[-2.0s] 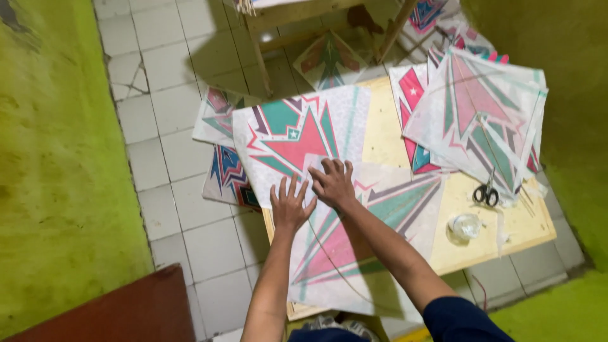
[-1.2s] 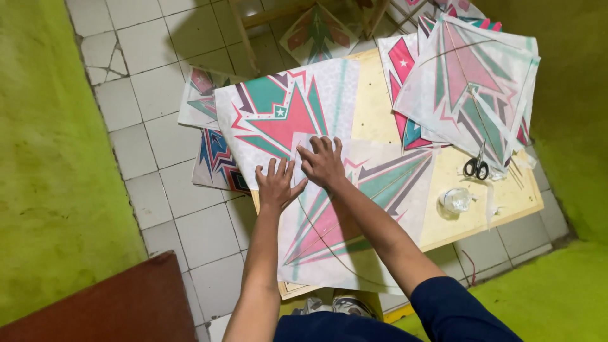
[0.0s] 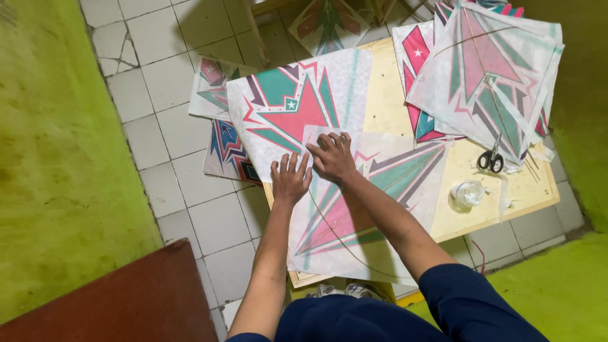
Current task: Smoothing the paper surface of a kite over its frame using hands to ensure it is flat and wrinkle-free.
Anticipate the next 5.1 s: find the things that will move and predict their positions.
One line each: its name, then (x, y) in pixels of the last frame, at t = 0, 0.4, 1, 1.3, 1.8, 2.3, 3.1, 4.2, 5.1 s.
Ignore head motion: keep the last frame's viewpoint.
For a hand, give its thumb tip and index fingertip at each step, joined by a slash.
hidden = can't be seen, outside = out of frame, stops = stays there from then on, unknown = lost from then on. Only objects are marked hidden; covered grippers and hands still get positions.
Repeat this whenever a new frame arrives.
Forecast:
left hand: (309, 167)/(307, 155) (309, 168)/(306, 157) (309, 167)/(305, 155) (309, 166)/(304, 155) (308, 166)/(304, 156) (316, 173)/(311, 156) stops

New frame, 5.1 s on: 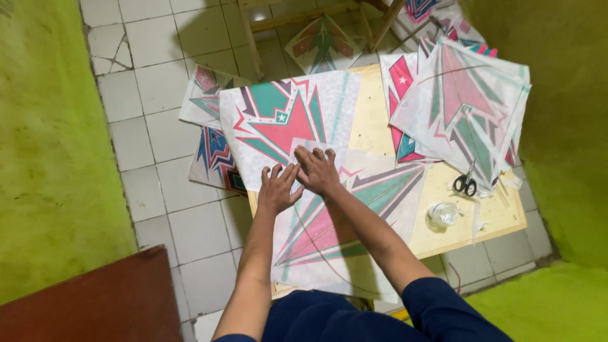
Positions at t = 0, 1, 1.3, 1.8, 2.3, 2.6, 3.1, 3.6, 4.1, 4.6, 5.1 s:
left hand: (303, 187)/(299, 166) (300, 184)/(296, 166) (299, 182)/(293, 165) (299, 181)/(292, 168) (296, 179)/(291, 169) (295, 180)/(290, 170) (295, 180)/(290, 170) (299, 180)/(294, 169) (293, 175)/(287, 159) stops

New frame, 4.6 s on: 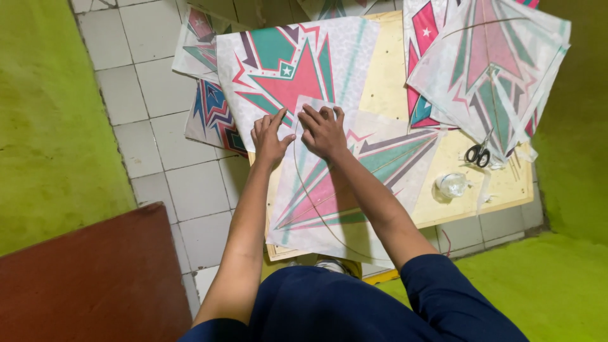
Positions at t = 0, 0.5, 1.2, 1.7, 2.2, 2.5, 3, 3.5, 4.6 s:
left hand: (295, 137)/(286, 109) (295, 137)/(289, 113) (294, 136)/(282, 112) (295, 137)/(281, 111) (296, 136)/(282, 110) (296, 136)/(282, 110) (296, 137)/(282, 106) (297, 136)/(289, 105) (297, 136)/(289, 96)

